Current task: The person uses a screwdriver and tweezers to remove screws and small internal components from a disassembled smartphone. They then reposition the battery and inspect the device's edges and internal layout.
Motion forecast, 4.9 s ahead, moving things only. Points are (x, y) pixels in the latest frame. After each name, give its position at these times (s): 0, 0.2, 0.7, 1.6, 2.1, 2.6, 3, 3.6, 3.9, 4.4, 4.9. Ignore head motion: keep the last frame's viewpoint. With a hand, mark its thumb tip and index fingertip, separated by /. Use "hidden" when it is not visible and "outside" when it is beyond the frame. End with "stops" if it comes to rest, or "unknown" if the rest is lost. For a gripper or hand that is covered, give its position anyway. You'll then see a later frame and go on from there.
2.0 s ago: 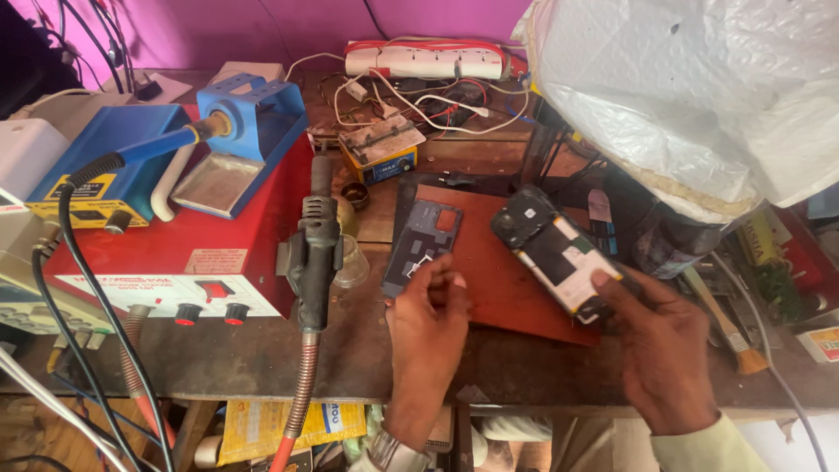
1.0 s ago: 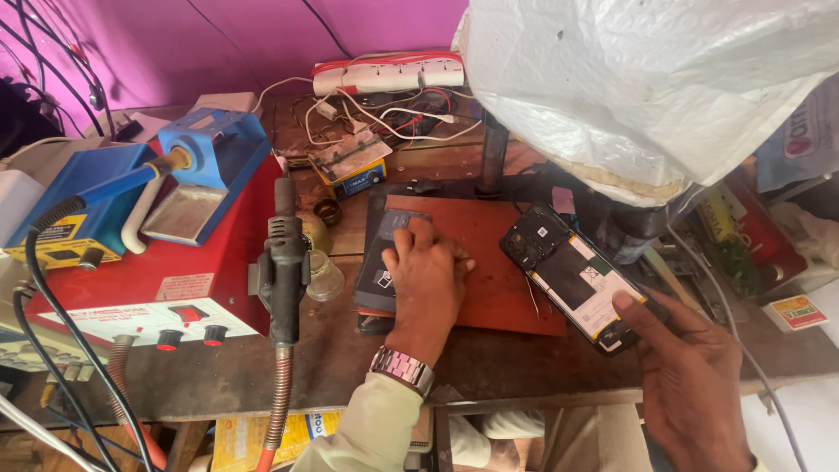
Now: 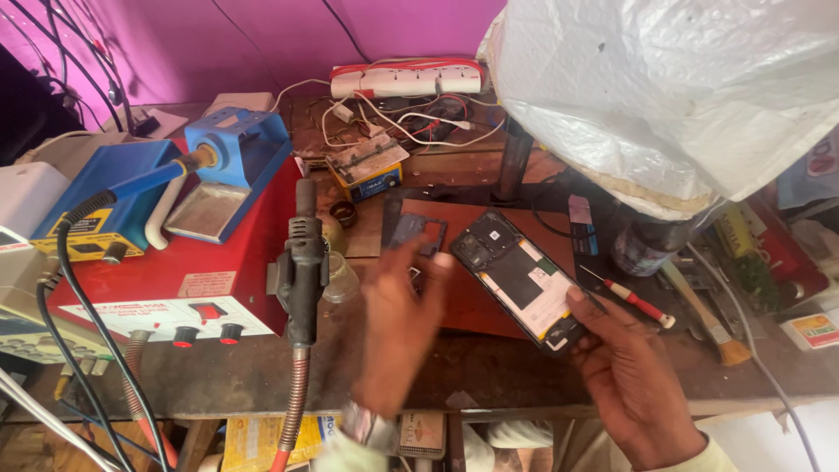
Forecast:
opened black smartphone: (522, 281) (496, 270) (480, 262) (474, 265) (479, 265) (477, 265) (476, 264) (483, 264) (484, 264) (486, 268) (497, 251)
left hand: (443, 263)/(425, 241) (502, 282)/(502, 262) (487, 278)/(485, 257) (510, 312)/(476, 256) (512, 313)/(480, 254) (512, 313)/(481, 257) (512, 312)/(481, 259) (516, 316)/(483, 250) (514, 317)/(485, 255) (518, 316)/(493, 265) (525, 331)/(508, 287)
right hand: (580, 297)/(568, 295) (569, 281)/(545, 294) (546, 320)/(543, 291) (535, 321)/(536, 302) (538, 317)/(541, 300) (533, 322)/(539, 305) (530, 329)/(532, 310) (531, 336)/(535, 318) (536, 340)/(537, 318) (523, 319)/(527, 303) (414, 287)/(412, 278)

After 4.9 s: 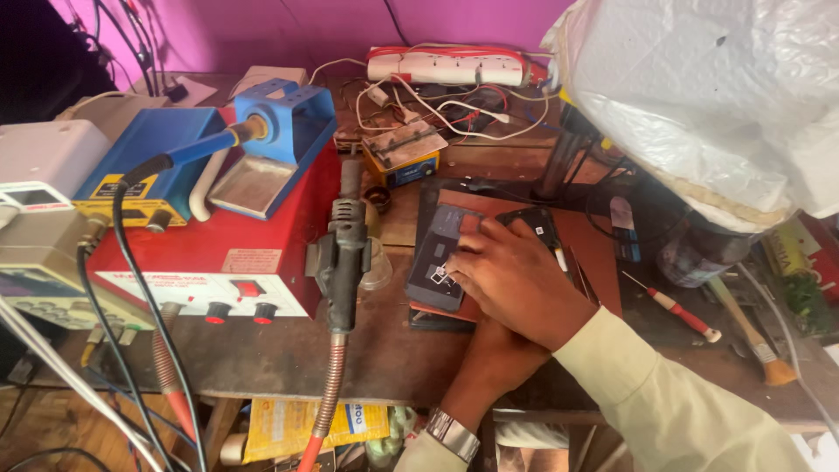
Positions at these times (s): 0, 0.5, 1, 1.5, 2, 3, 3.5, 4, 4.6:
opened black smartphone: (537, 249) (542, 299) (551, 344) (562, 357) stops
red and white screwdriver: (674, 308) (666, 302) (676, 313) (640, 355) (627, 345) (615, 339) (615, 335) hidden hidden
left hand: (562, 334)/(545, 288) (564, 309)/(548, 278) (560, 329)/(550, 315) (567, 328)/(561, 319) stops
right hand: (455, 280)/(452, 270) (644, 293)/(646, 273) (690, 325)/(696, 308) (668, 376)/(670, 351) (658, 368)/(655, 342) (645, 358)/(642, 334) (642, 351)/(644, 334) (643, 359)/(626, 331) (634, 351)/(603, 332)

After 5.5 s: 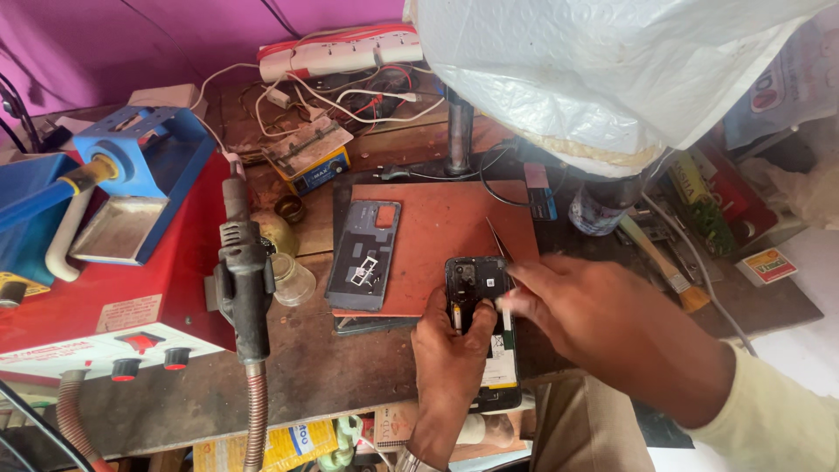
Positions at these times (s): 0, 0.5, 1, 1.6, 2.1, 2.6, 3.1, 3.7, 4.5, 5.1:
red and white screwdriver: (511, 294) (512, 292) (512, 291) (517, 294) (519, 296) (559, 283) (533, 276) (522, 273) (513, 271) (530, 271)
left hand: (485, 304)/(474, 293) (489, 307)/(481, 295) (487, 305)/(479, 297) (487, 306)/(476, 294) (487, 306)/(478, 294) (490, 311)/(480, 289) (491, 314)/(481, 288) (491, 317)/(482, 290) (490, 315)/(479, 289) (493, 333)/(471, 280)
right hand: (516, 309)/(513, 292) (523, 319)/(506, 296) (518, 310)/(519, 290) (520, 314)/(523, 297) (521, 320)/(510, 287) (556, 297)/(550, 272) (529, 291)/(523, 269) (523, 291)/(516, 267) (529, 288)/(519, 262) (505, 285)/(499, 283)

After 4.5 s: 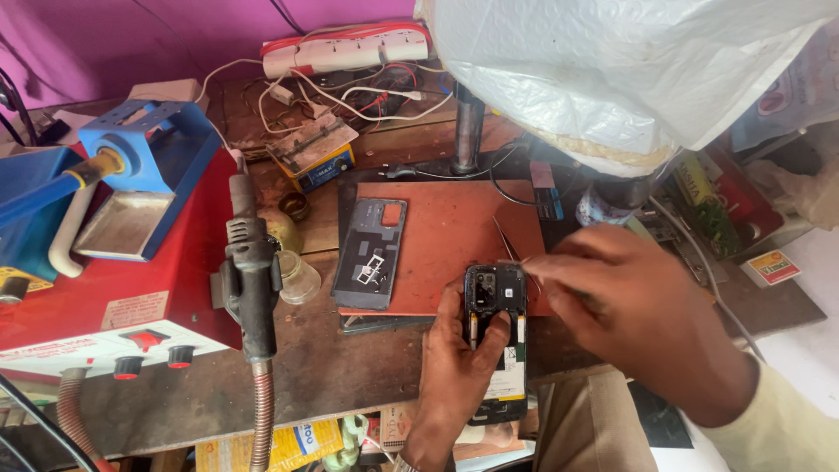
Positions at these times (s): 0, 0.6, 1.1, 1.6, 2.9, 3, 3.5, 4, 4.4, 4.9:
opened black smartphone: (496, 341) (498, 349) (501, 335) (506, 333) (435, 401) (432, 401) (458, 347) (504, 326) stops
red and white screwdriver: (530, 269) (544, 269) (564, 260) (555, 259) (401, 244) (393, 251) (506, 263) (580, 302) (570, 299) (567, 297)
left hand: (502, 313)/(491, 287) (506, 332)/(483, 278) (507, 346)/(478, 274) (511, 340)/(485, 274) (427, 369)/(412, 339) (426, 368)/(411, 338) (453, 318)/(438, 289) (508, 297)/(499, 275) stops
right hand: (546, 286)/(536, 260) (519, 283)/(512, 281) (530, 277)/(517, 275) (530, 277)/(518, 277) (391, 260)/(412, 258) (381, 262)/(401, 260) (504, 277)/(509, 255) (580, 315)/(579, 291) (581, 313)/(567, 287) (582, 314)/(565, 286)

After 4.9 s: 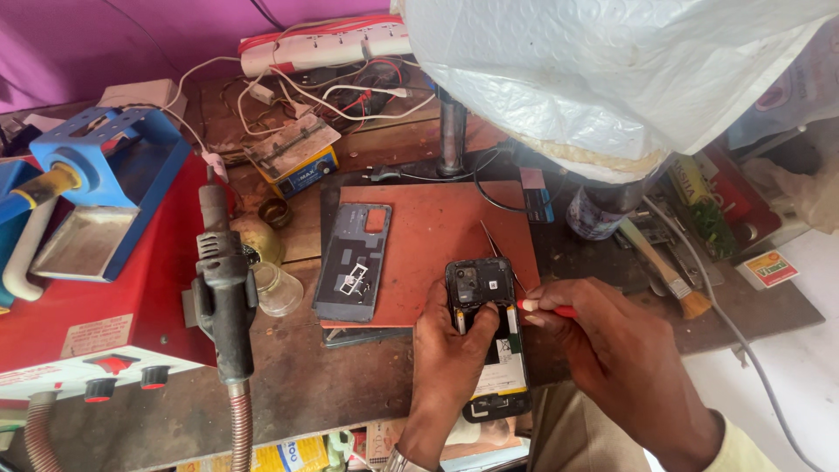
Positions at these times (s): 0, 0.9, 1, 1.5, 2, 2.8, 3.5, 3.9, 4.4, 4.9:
red and white screwdriver: (545, 308) (527, 292) hidden hidden hidden hidden (524, 298) stops
right hand: (562, 325)/(543, 297) (519, 307)/(514, 282) (510, 308)/(511, 291) (517, 308)/(520, 289) (519, 306)/(515, 290) (520, 304)/(517, 289) (532, 324)/(513, 289) (525, 316)/(516, 291) (525, 314)/(520, 295) (526, 317)/(513, 297)

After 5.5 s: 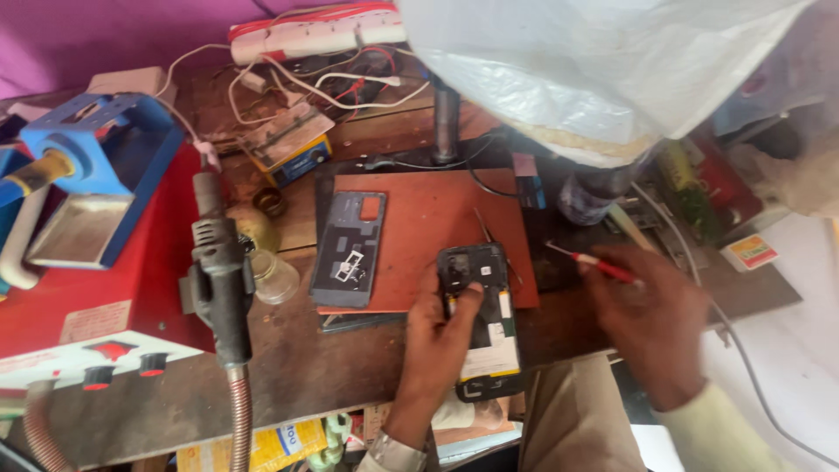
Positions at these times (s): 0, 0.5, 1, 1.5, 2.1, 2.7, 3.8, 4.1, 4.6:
opened black smartphone: (480, 321) (463, 323) (456, 295) (476, 300) (476, 304) (481, 307) (478, 315) (472, 312) (472, 309)
red and white screwdriver: (600, 265) (577, 254) stops
left hand: (478, 285)/(475, 262) (432, 280)/(441, 264) (398, 260)/(412, 218) (441, 259)/(433, 223) (438, 253)/(436, 229) (440, 255)/(439, 242) (426, 250)/(419, 258) (421, 250)/(413, 253) (422, 251)/(416, 248)
right hand: (584, 264)/(594, 244) (562, 257)/(572, 236) (485, 364)/(475, 298) (521, 336)/(492, 309) (520, 354)/(495, 316) (517, 343)/(497, 313) (508, 333)/(485, 314) (502, 340)/(484, 311) (502, 342)/(483, 311)

